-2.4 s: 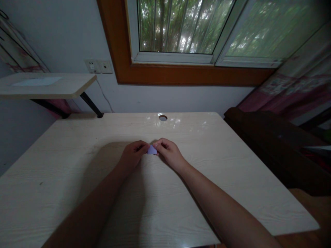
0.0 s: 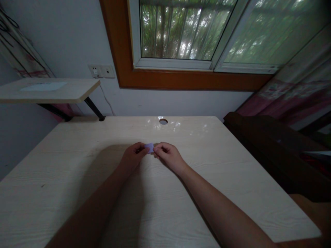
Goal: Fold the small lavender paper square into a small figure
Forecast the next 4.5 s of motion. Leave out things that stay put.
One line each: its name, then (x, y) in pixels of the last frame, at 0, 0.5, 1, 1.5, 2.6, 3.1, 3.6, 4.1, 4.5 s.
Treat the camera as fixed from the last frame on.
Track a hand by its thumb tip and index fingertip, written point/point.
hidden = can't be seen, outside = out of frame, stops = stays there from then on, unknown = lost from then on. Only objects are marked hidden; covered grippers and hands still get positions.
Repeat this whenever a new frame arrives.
left hand: (149, 149)/(148, 151) (146, 147)/(147, 150) (148, 147)/(146, 141) stops
right hand: (154, 149)/(154, 152) (154, 152)/(153, 153) (156, 147)/(155, 151) (155, 149)/(154, 146) (154, 152)/(151, 145) (154, 152)/(151, 145) (156, 153)/(152, 152) (154, 151)/(153, 149) (155, 152)/(151, 149)

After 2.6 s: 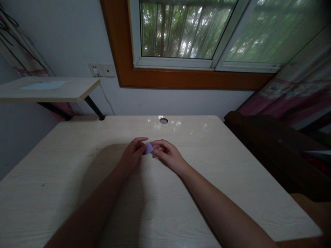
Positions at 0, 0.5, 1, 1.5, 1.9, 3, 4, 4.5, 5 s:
left hand: (147, 146)/(148, 140) (149, 147)/(149, 141) (149, 148)/(150, 142) (150, 150)/(149, 141) (149, 149)/(149, 141) (151, 152)/(150, 142) (153, 154)/(152, 145) (154, 153)/(152, 145) (152, 151)/(150, 144)
right hand: (154, 151)/(151, 144) (155, 151)/(151, 145) (156, 153)/(152, 151) (155, 150)/(153, 148) (155, 151)/(152, 148) (156, 149)/(155, 149) (156, 149)/(157, 149) stops

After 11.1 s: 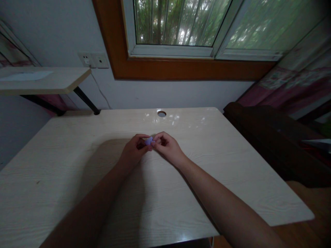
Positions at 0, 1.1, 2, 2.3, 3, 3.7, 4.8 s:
left hand: (151, 147)/(149, 138) (151, 146)/(148, 137) (149, 144)/(146, 135) (148, 143)/(144, 135) (150, 143)/(150, 145) (149, 143)/(148, 147) (148, 144)/(147, 147)
right hand: (152, 144)/(154, 141) (154, 142)/(156, 139) (153, 143)/(158, 138) (155, 141)/(161, 137) (155, 141)/(160, 136) (154, 143)/(157, 136) (154, 143)/(150, 138)

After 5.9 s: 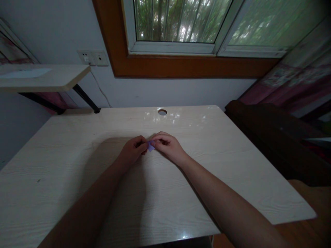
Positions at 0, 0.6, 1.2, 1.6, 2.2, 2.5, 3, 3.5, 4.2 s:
left hand: (148, 145)/(147, 149) (150, 141)/(151, 146) (147, 140)/(149, 146) (146, 138)/(148, 145) (146, 138)/(148, 145) (147, 139)/(148, 145) stops

